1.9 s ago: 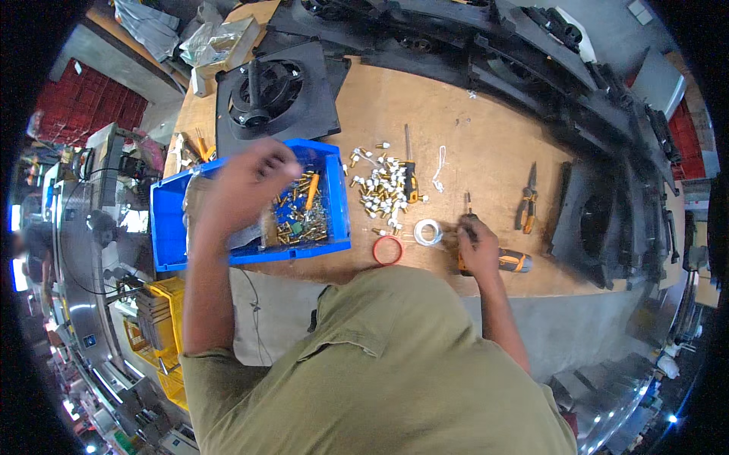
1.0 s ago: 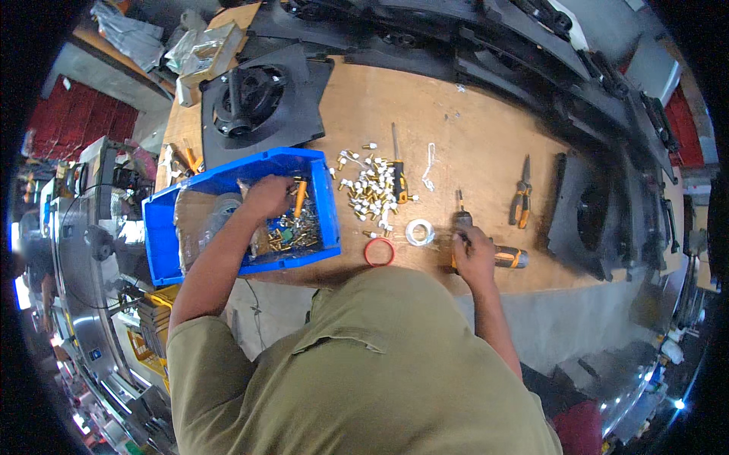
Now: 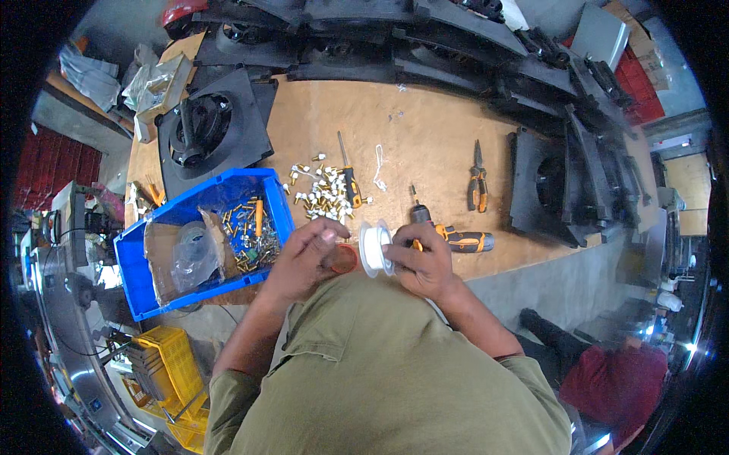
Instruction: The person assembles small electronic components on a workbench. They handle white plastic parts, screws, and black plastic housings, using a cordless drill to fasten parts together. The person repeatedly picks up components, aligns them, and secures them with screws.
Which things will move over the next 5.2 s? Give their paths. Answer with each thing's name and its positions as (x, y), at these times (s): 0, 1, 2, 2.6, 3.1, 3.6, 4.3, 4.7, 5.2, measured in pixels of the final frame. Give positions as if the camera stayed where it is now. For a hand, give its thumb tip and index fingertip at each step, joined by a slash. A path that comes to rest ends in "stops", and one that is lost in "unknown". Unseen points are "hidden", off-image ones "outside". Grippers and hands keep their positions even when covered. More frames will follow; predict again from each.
white thread seal tape spool: (375, 249) (380, 255) (379, 264) (404, 262) hidden hidden hidden (403, 243) (409, 242)
small brass fitting: hidden hidden hidden (361, 267) (365, 261) (358, 255) (377, 254) stops
left hand: (335, 235)/(345, 232) (378, 261)/(382, 250) (360, 238)/(364, 245) (377, 237)/(382, 241) (381, 235)/(384, 239) (369, 228)/(374, 228) (363, 240)/(368, 245) (371, 238)/(382, 238) (365, 237)/(371, 239)
right hand: (390, 261)/(379, 249) (386, 294)/(379, 263) (390, 292)/(389, 275) (399, 281)/(402, 256) (397, 255)/(394, 244) (389, 250)/(384, 238) (393, 251)/(388, 239) (394, 261)/(385, 248) (395, 261)/(388, 244)

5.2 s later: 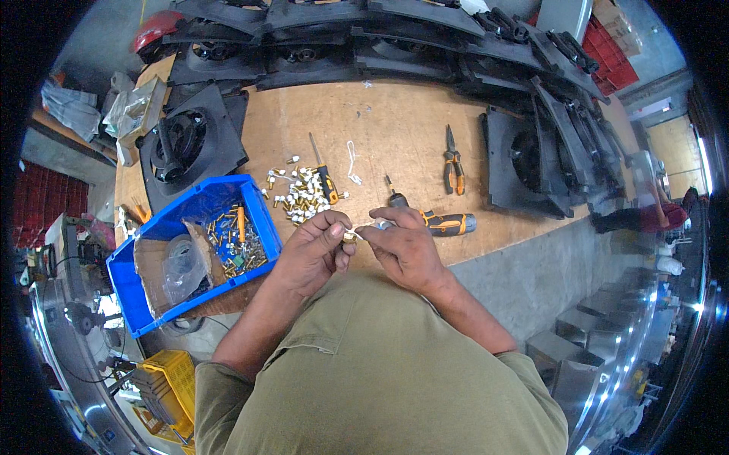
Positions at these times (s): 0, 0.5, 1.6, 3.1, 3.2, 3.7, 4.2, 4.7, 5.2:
white thread seal tape spool: (383, 225) (366, 235) (375, 227) (358, 244) (360, 254) (387, 190) (368, 260) (371, 210) (369, 198)
small brass fitting: (349, 237) (349, 217) (348, 218) (341, 221) (341, 216) (367, 255) (336, 216) (361, 251) (351, 220)
left hand: (338, 224)/(345, 226) (338, 208)/(342, 208) (355, 223)/(350, 211) (341, 232)/(323, 214) (344, 225)/(327, 208) (363, 261)/(340, 243) (336, 226)/(314, 214) (360, 257)/(341, 241) (354, 228)/(345, 205)
right hand: (372, 247)/(362, 230) (362, 246)/(359, 227) (374, 251)/(380, 216) (393, 294)/(353, 257) (400, 302)/(356, 266) (419, 261)/(365, 186) (409, 306)/(346, 259) (387, 259)/(354, 205) (367, 223)/(372, 215)

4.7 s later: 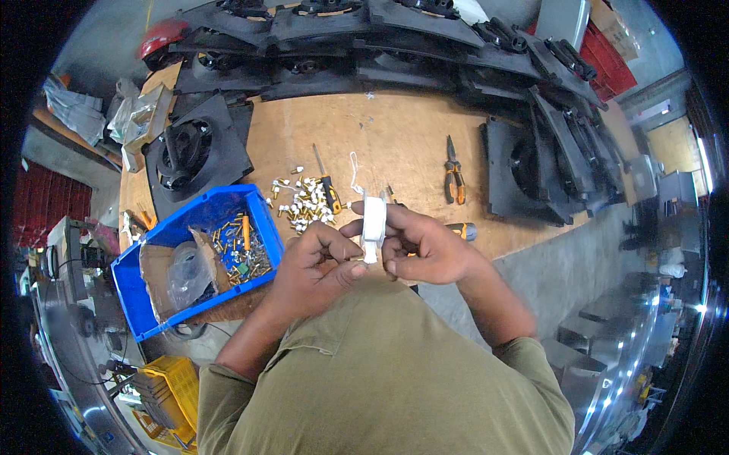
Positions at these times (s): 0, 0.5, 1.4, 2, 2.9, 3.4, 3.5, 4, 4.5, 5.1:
white thread seal tape spool: (374, 220) (371, 208) (395, 234) (405, 230) (409, 218) (407, 206) (410, 208) (435, 185) (426, 186) (428, 187)
small brass fitting: (364, 259) (355, 229) (291, 198) hidden hidden hidden hidden hidden hidden hidden
small brass fitting: hidden hidden hidden hidden (233, 216) (385, 232) (391, 238) (397, 219) (386, 223) (393, 220)
left hand: (364, 266)/(345, 250) (357, 237)/(349, 215) (296, 205)/(284, 195) (229, 251)/(224, 247) (242, 221)/(234, 212) (403, 233)/(396, 226) (407, 235)/(398, 225) (410, 212)/(407, 200) (405, 218)/(395, 206) (412, 207)/(401, 205)
right hand: (389, 267)/(357, 215) (370, 233)/(375, 225) (399, 242)/(397, 237) (411, 242)/(410, 234) (416, 229)/(409, 202) (412, 240)/(417, 181) (413, 246)/(422, 183) (422, 233)/(424, 180) (421, 215)/(409, 190) (419, 214)/(415, 182)

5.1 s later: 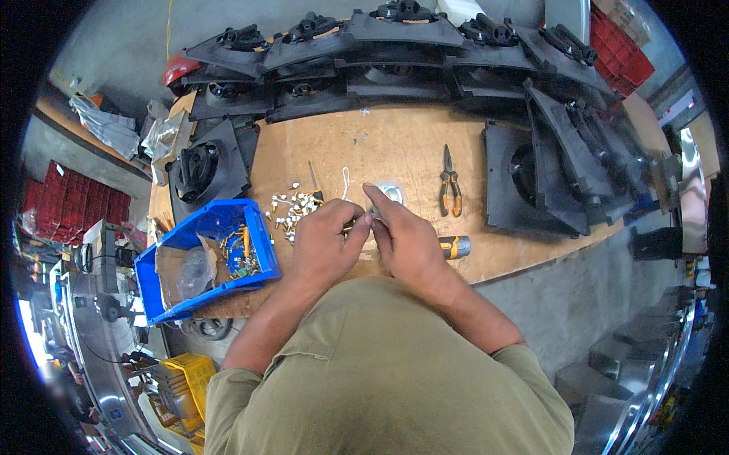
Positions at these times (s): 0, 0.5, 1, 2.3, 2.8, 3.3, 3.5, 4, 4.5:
white thread seal tape spool: (387, 197) (376, 195) (388, 184) (401, 187) (393, 189) (396, 190) (398, 191) (394, 190) (387, 216)
small brass fitting: (347, 230) (357, 233) (373, 229) (382, 235) (378, 228) (383, 230) (386, 233) (381, 228) (375, 222)
left hand: (366, 218)/(357, 215) (351, 211)/(356, 219) (363, 219)/(368, 219) (373, 234)/(374, 226) (367, 223)/(371, 219) (375, 229)/(376, 224) (381, 231)/(379, 226) (380, 243)/(367, 229) (365, 228)/(343, 220)
right hand: (378, 224)/(372, 192) (373, 227)/(364, 215) (391, 227)/(374, 212) (395, 229)/(385, 213) (387, 227)/(379, 214) (393, 231)/(382, 215) (393, 234)/(384, 218) (401, 238)/(385, 215) (381, 243)/(387, 203)

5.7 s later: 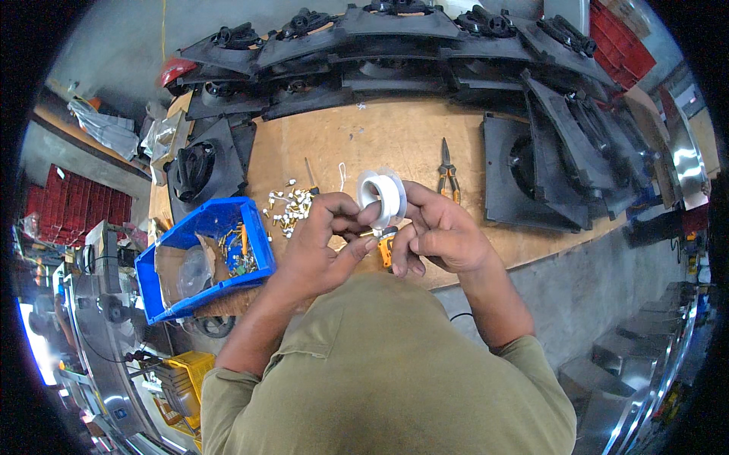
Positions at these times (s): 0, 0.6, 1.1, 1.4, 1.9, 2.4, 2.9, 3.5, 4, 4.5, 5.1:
white thread seal tape spool: (382, 199) (367, 221) (384, 243) (385, 220) (373, 195) (370, 208) (365, 207) (361, 224) (373, 235) (381, 226) (353, 200)
small brass fitting: (372, 233) (354, 221) (351, 211) (360, 232) (366, 235) (352, 211) (346, 213) (342, 208) (352, 210) (353, 222) (355, 234)
left hand: (370, 243)/(348, 206) (353, 233)/(326, 202) (355, 222)/(333, 200) (364, 238)/(347, 209) (364, 246)/(341, 213) (352, 221)/(349, 192) (340, 214)/(349, 208) (341, 212)/(343, 203) (350, 216)/(347, 205) (353, 229)/(339, 205) (353, 245)/(321, 176)
right hand: (416, 244)/(378, 185) (399, 258)/(366, 209) (413, 274)/(372, 234) (420, 256)/(373, 216) (396, 236)/(361, 192) (367, 229)/(364, 206) (367, 227)/(367, 211) (360, 243)/(358, 222) (373, 247)/(367, 237) (386, 239)/(372, 230) (370, 230)/(345, 198)

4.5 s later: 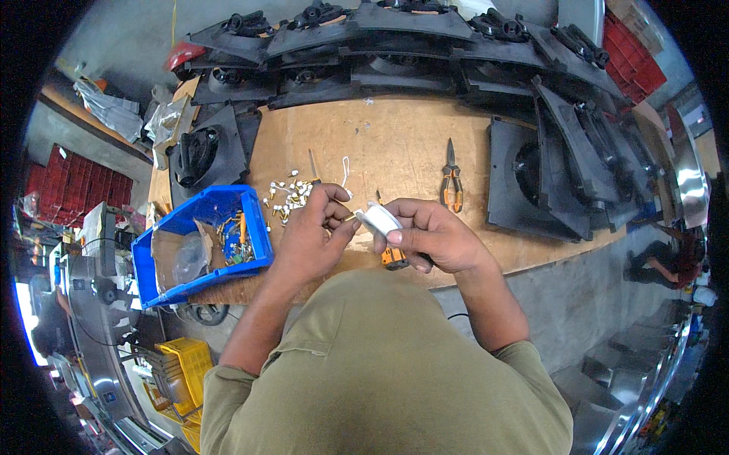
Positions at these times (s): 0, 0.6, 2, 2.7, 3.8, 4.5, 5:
white thread seal tape spool: (383, 222) (356, 194) (271, 199) hidden (320, 238) (353, 240) (352, 229)
small brass fitting: (354, 216) (355, 229) (271, 220) (281, 191) hidden hidden hidden
left hand: (355, 223)/(341, 198) (353, 240)/(325, 167) (277, 228)/(276, 224) (277, 192)/(274, 179) (235, 229)/(237, 218) (239, 258)/(239, 251) (241, 261)/(243, 257)
right hand: (388, 236)/(374, 226) (372, 226)/(348, 191) (280, 211)/(270, 207) (303, 202)/(302, 195) (320, 244)/(322, 239) (351, 244)/(354, 242) (352, 237)/(355, 228)

